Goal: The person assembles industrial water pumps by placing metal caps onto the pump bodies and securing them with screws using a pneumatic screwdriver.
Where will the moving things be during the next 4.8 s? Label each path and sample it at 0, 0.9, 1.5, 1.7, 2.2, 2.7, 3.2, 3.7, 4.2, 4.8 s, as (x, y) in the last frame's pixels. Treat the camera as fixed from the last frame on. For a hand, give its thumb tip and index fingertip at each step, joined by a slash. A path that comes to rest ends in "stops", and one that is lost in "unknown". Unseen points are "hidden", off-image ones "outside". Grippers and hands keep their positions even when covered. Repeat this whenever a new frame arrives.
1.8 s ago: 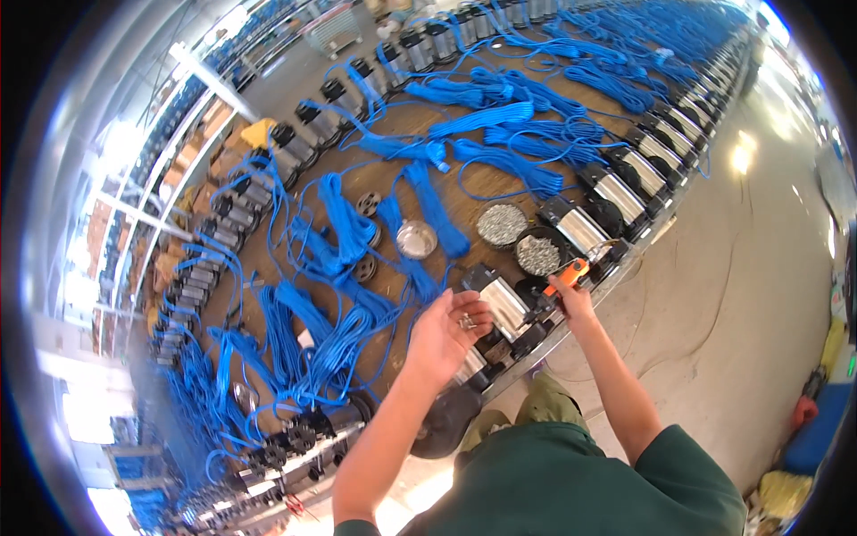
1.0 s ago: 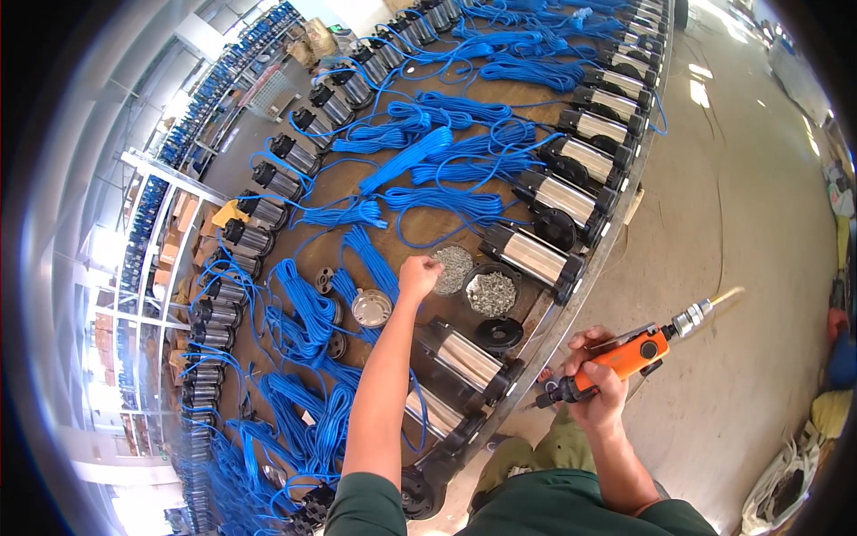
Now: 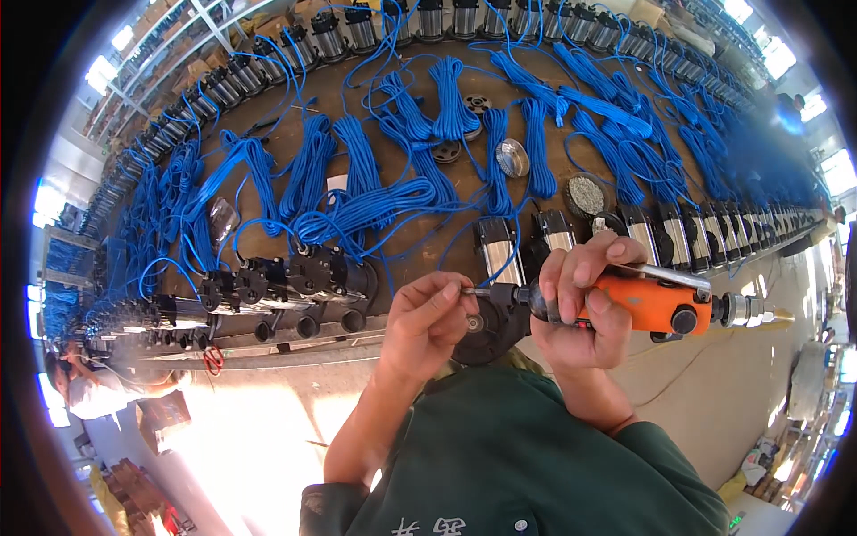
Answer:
orange pneumatic screwdriver: (643, 304) (572, 266) (532, 265) (535, 267) (525, 264) (567, 260) (547, 274) (569, 292) (571, 337) (557, 342)
handful of small silver screws: (471, 291) hidden hidden hidden hidden hidden hidden hidden (442, 355) (444, 357)
left hand: (449, 288)/(464, 282) (496, 276)/(470, 292) (479, 361)/(441, 302) (480, 362)/(442, 303) (482, 360)/(444, 301) (482, 361)/(444, 302) (481, 360)/(443, 301) (439, 345)/(422, 322) (419, 351)/(433, 345) (427, 349)/(439, 353)
right hand: (602, 298)/(618, 247) (522, 269)/(527, 238) (484, 280)/(482, 252) (484, 282)/(483, 255) (484, 286)/(477, 257) (521, 272)/(515, 242) (501, 295)/(490, 273) (513, 303)/(511, 268) (506, 348)/(517, 312) (496, 356)/(500, 320)

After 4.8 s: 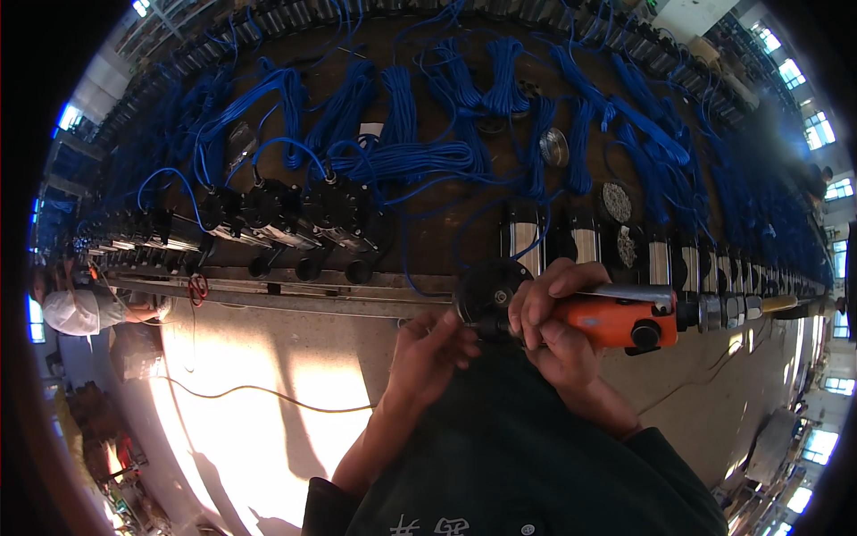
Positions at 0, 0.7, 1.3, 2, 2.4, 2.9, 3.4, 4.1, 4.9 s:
orange pneumatic screwdriver: (613, 320) (614, 324) (574, 329) (555, 327) (608, 299) (599, 296) (591, 289) (575, 280) (580, 281)
left hand: (446, 311)/(457, 319) (466, 322)/(470, 334) (481, 331)/(480, 316) (464, 326)/(451, 305) (424, 294)/(447, 296) (444, 285)/(469, 296) (445, 279)/(468, 289) (457, 285)/(471, 285) (429, 292)/(437, 276)
right hand: (542, 326)/(560, 286) (548, 334)/(565, 298) (517, 330)/(516, 306) (498, 331)/(492, 301) (542, 306)/(546, 258) (536, 300)/(543, 255) (527, 295)/(535, 255) (514, 277)/(527, 240) (512, 276)/(522, 240)

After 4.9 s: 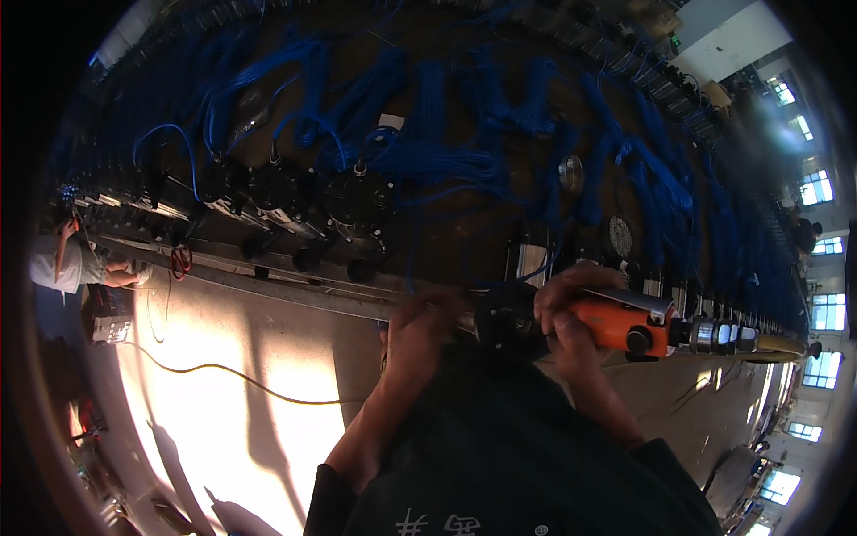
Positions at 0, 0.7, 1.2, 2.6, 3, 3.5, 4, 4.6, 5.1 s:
orange pneumatic screwdriver: (619, 326) (667, 337) (664, 327) (613, 296) (645, 299) (672, 322) (654, 307) (657, 316) (664, 322)
left hand: (443, 307)/(452, 291) (476, 283)/(491, 303) (486, 291)/(490, 301) (448, 269)/(454, 258) (503, 274)/(506, 277) (532, 270)/(534, 271) (528, 271)/(533, 279) (535, 272)/(541, 283) (538, 266)/(547, 278)
right hand: (553, 312)/(571, 279) (615, 328)/(632, 290) (612, 320)/(628, 279) (558, 285)/(568, 251) (601, 291)/(612, 266) (640, 298)/(660, 283) (623, 291)/(640, 268) (631, 296)/(646, 279) (641, 303)/(653, 284)

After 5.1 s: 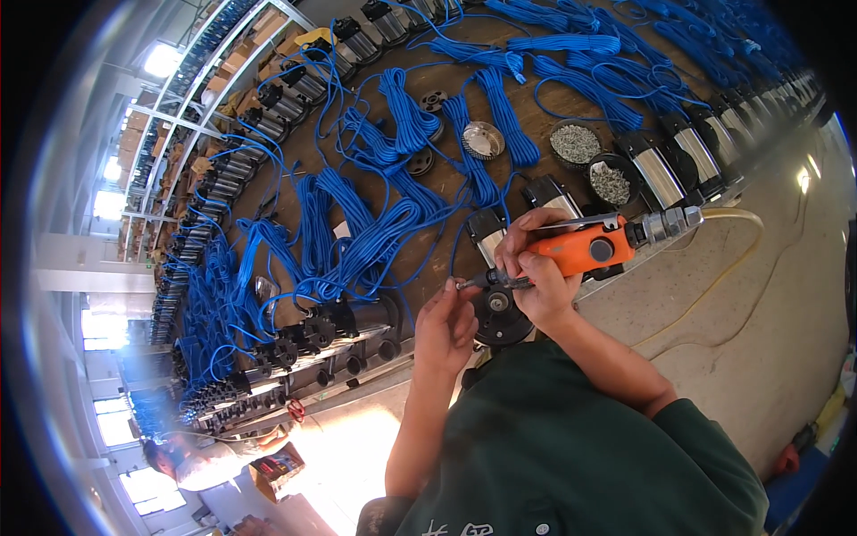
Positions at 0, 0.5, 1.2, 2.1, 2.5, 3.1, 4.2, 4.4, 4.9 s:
orange pneumatic screwdriver: (581, 248) (621, 235) (574, 232) (578, 236) (612, 251) (636, 265) (604, 284) (588, 289) (626, 317)
handful of small silver screws: (463, 284) (505, 278) hidden hidden (484, 282) (501, 284) hidden hidden hidden
left hand: (445, 283)/(461, 285) (498, 283)/(508, 278) (505, 293)/(514, 278) (449, 267)/(456, 264) (465, 268)/(480, 278) (485, 277)/(498, 295) (522, 346)/(469, 277) (526, 344)/(464, 278) (471, 187)/(472, 164)
right hand: (524, 258)/(526, 224) (568, 249)/(572, 214) (531, 255)/(538, 234) (536, 260)/(536, 236) (553, 253)/(556, 222) (580, 271)/(585, 232) (553, 302)/(552, 278) (541, 308)/(539, 286) (565, 321)/(565, 299)

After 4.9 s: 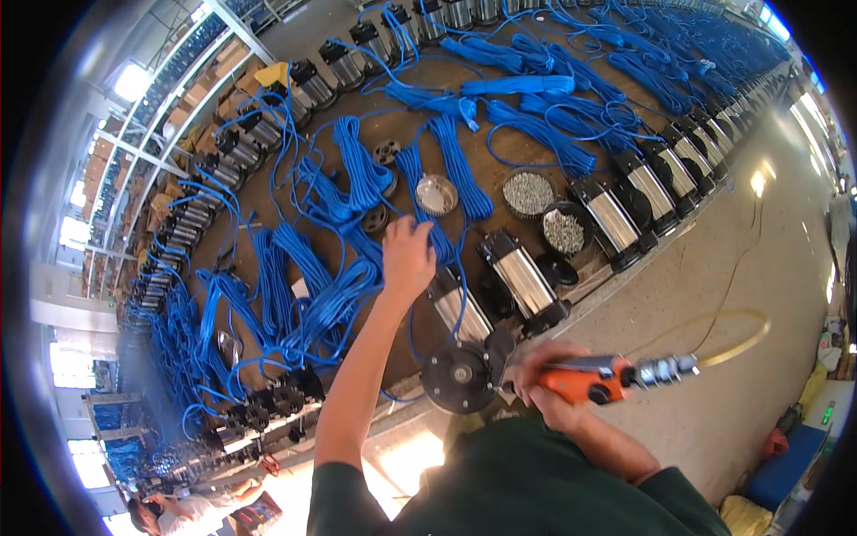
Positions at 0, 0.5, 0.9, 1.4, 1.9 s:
orange pneumatic screwdriver: (585, 381) (653, 360) (619, 336) (622, 343) (633, 349)
round perforated metal cap: (435, 196) (461, 249) (469, 373) (468, 373) (487, 365)
left hand: (429, 249)/(429, 226) (444, 278)/(425, 235) (455, 388)/(430, 343) (475, 405)/(455, 353) (483, 361)/(463, 316)
right hand: (527, 388)/(526, 370) (619, 358)/(626, 333) (579, 345)/(584, 320) (587, 352)/(591, 330) (602, 355)/(608, 335)

